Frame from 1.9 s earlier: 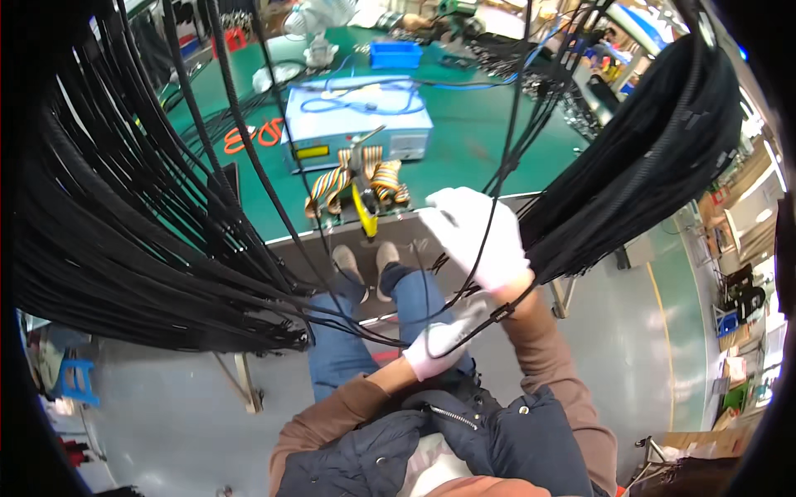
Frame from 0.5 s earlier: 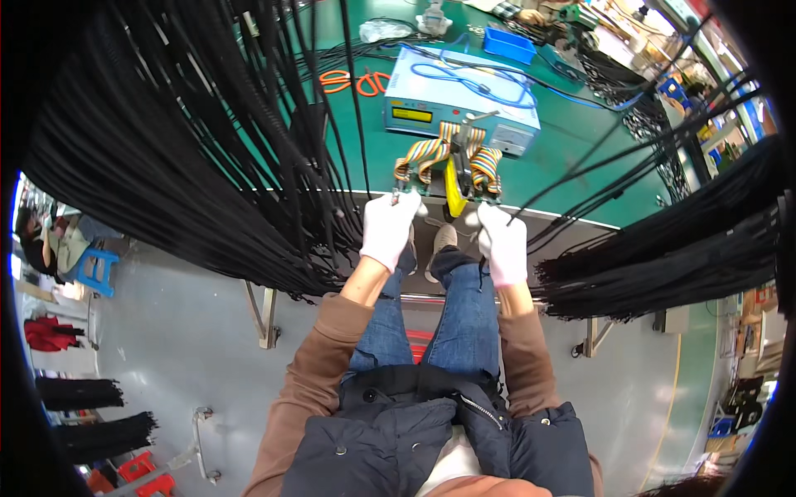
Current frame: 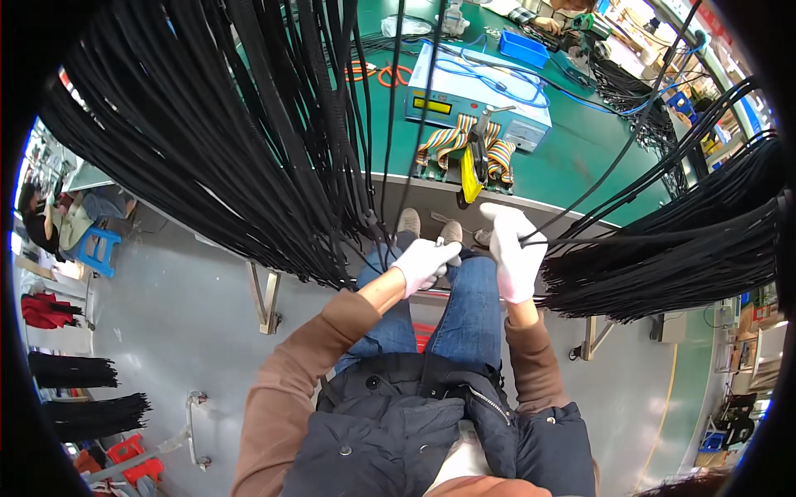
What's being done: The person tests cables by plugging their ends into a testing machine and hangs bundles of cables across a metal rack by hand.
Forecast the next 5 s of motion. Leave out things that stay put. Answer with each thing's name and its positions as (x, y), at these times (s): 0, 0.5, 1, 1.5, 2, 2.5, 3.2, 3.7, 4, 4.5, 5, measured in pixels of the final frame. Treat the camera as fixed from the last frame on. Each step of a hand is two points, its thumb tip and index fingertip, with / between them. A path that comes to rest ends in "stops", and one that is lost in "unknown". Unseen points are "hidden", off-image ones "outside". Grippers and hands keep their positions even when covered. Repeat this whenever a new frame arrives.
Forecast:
black braided cable: (429, 81) (416, 99) (397, 81) hidden hidden hidden hidden hidden hidden hidden hidden
black braided cable: (634, 137) (622, 224) (654, 241) (649, 247) (653, 250) (643, 251) (686, 316) (579, 147) (469, 60) (416, 61) (477, 79)
black braided cable: hidden hidden hidden hidden hidden hidden hidden hidden (616, 107) (617, 118) (618, 131)
left hand: (449, 245)/(451, 260) (450, 250)/(460, 257) (452, 236)/(457, 236) (429, 198)/(442, 203) (423, 188)/(440, 190) (424, 234)/(435, 240) (486, 289)/(491, 264) (429, 218)/(447, 206) (447, 211)/(464, 205) (419, 184)/(427, 190) (428, 233)/(430, 232)
right hand: (493, 227)/(483, 215) (471, 293)/(463, 273) (457, 252)/(455, 246) (500, 226)/(481, 225) (495, 215)/(488, 211) (493, 212)/(491, 208) (533, 196)/(539, 188) unknown

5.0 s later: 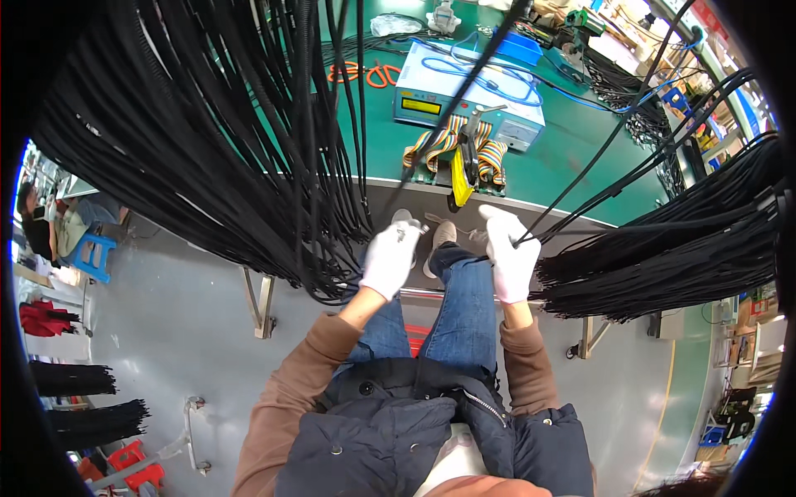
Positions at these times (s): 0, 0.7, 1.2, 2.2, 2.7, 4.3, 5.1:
black braided cable: (470, 77) (466, 91) (486, 94) (451, 87) (460, 92) hidden hidden
black braided cable: (616, 130) (644, 253) (668, 250) (669, 266) (663, 263) hidden (406, 63)
black braided cable: hidden hidden hidden hidden hidden (591, 95) (598, 114)
left hand: (420, 236)/(423, 235) (446, 255)/(457, 260) (443, 234)/(450, 236) (411, 187)/(426, 191) (410, 231)/(427, 245) (406, 189)/(413, 183) (440, 248)/(445, 259)
right hand: (490, 231)/(482, 218) (476, 295)/(471, 274) (457, 251)/(451, 247) (493, 211)/(478, 209) (492, 209)/(479, 206) (587, 138)/(586, 108) (486, 228)/(478, 215)

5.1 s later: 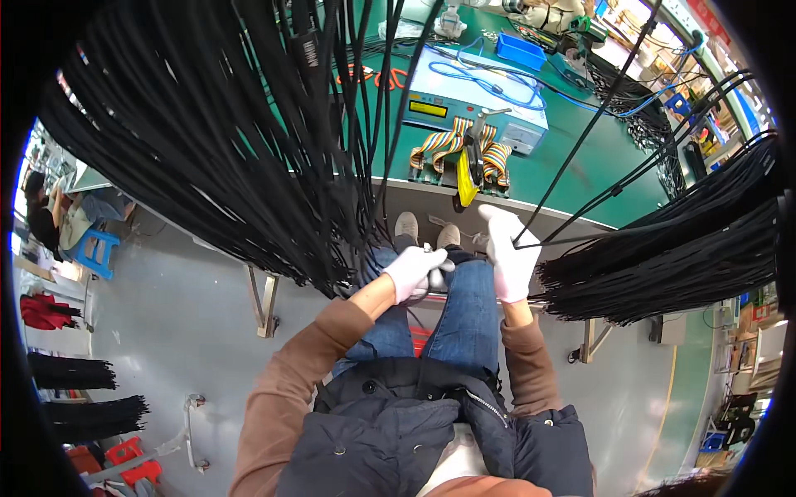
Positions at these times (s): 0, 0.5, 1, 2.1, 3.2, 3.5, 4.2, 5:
black braided cable: (413, 68) (395, 89) hidden hidden hidden hidden hidden hidden
black braided cable: (597, 118) (631, 213) (659, 251) (618, 225) (374, 27) (388, 59) (357, 79) (430, 82)
black braided cable: hidden hidden hidden hidden hidden (639, 131) (601, 119) (633, 212)
left hand: (444, 248)/(448, 259) (451, 255)/(460, 255) (444, 231)/(452, 235) (408, 189)/(426, 203) (375, 190)/(399, 176) (455, 223)/(473, 221) (419, 186)/(429, 192) (454, 247)/(462, 257)
right hand: (489, 228)/(481, 216) (462, 291)/(453, 277) (484, 225)/(476, 218) (492, 216)/(490, 216) unknown

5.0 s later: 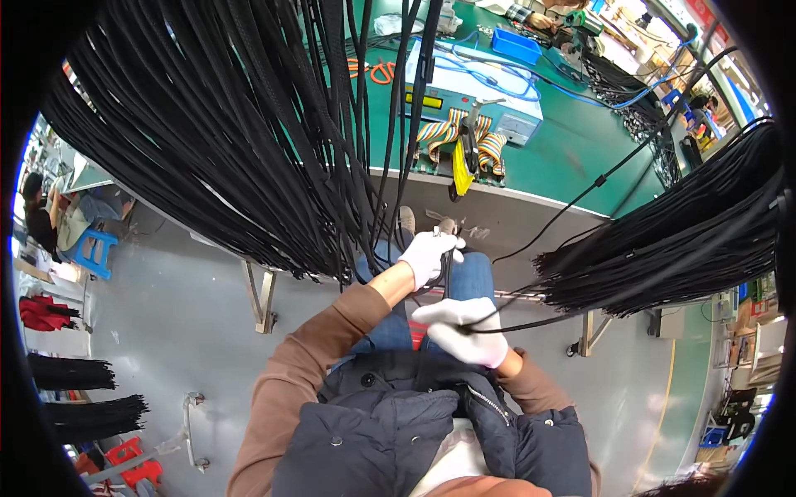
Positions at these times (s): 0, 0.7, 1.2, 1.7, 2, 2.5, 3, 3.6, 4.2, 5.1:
black braided cable: (423, 75) (408, 85) (399, 87) (400, 86) (384, 83) (360, 67) (357, 83) hidden hidden hidden
black braided cable: (628, 199) (651, 225) (660, 247) (660, 251) (661, 259) (648, 253) (629, 256) (615, 318) (353, 53) (400, 67)
black braided cable: (601, 180) (601, 180) (601, 180) (601, 180) (601, 180) (601, 180) (601, 180) (601, 180) (581, 166) (614, 200)
left hand: (450, 238)/(459, 247) (444, 224)/(452, 225) (416, 188)/(428, 198) (414, 187)/(422, 194) (414, 187)/(419, 193) (409, 182)/(420, 186) (433, 252)/(436, 258) (451, 265)/(446, 225) (408, 187)/(409, 185) (446, 242)/(450, 250)
right hand: (437, 323)/(426, 313) (472, 214)/(462, 207) (492, 206)/(480, 204) (485, 209)/(476, 211) (481, 210)/(478, 216) (485, 202)/(488, 207) (484, 196)/(489, 203) (678, 248)/(706, 238) (510, 194)/(499, 191) (431, 286)/(421, 275)

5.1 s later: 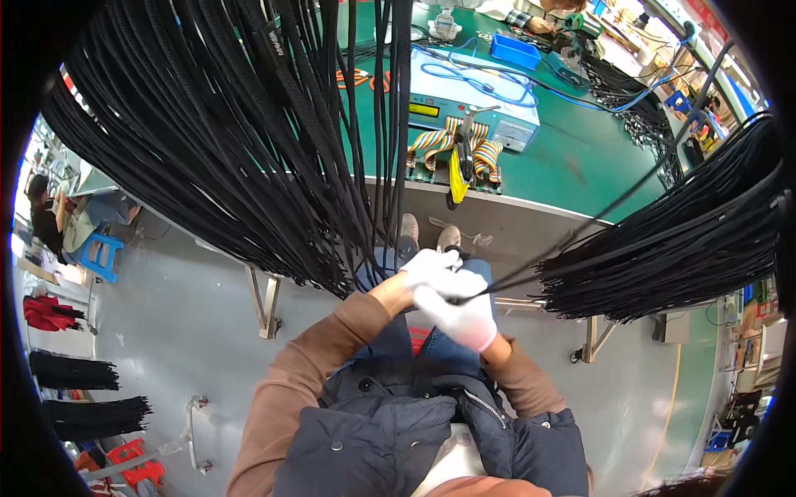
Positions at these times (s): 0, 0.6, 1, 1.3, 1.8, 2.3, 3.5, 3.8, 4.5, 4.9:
black braided cable: (400, 75) (373, 89) (399, 93) (409, 93) (420, 93) (371, 97) hidden hidden hidden hidden
black braided cable: (616, 205) (661, 262) (671, 264) (655, 258) (655, 259) (660, 274) (648, 292) (650, 289) (615, 225) (594, 193)
left hand: (446, 248)/(451, 256) (458, 262)/(463, 257) (445, 238)/(450, 234) (443, 240)/(446, 236) (443, 237)/(446, 233) (414, 197)/(422, 202) (409, 186)/(417, 192) (401, 192)/(415, 199) (410, 176)/(419, 189) (422, 213)/(425, 221)
right hand: (428, 292)/(419, 281) (470, 253)/(468, 247) (461, 245)/(462, 229) (451, 245)/(453, 227) (456, 238)/(456, 223) (487, 223)/(471, 218) (486, 208)/(483, 209) (483, 200)/(485, 206) (480, 191)/(486, 205) (469, 222)/(473, 215)

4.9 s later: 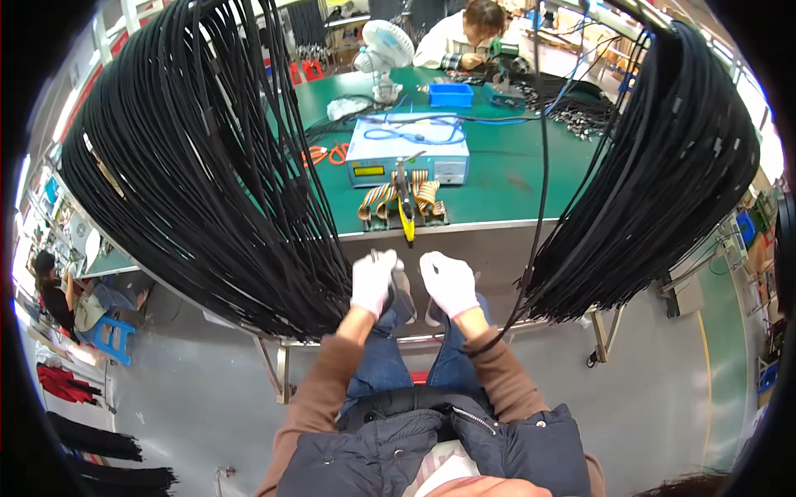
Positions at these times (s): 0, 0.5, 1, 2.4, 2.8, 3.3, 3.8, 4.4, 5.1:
black braided cable: (542, 199) (481, 183) (507, 54) stops
bunch of black cables: hidden (286, 226) (270, 232) (297, 213) (285, 202) (275, 168) (259, 175) (274, 154) (314, 132)
left hand: (392, 259)/(396, 265) (386, 392)/(378, 373) (371, 399)/(364, 379) (375, 400)/(368, 380) (384, 406)/(363, 369) (378, 407)/(379, 377) (144, 44)/(139, 29) outside outside
right hand: (432, 257)/(436, 251) (554, 5)/(485, 8) (289, 213)/(275, 184) (288, 86)/(277, 94) (267, 90)/(261, 110) (264, 58)/(251, 83) (271, 58)/(255, 81) (316, 27)/(295, 37) (305, 15)/(300, 25)

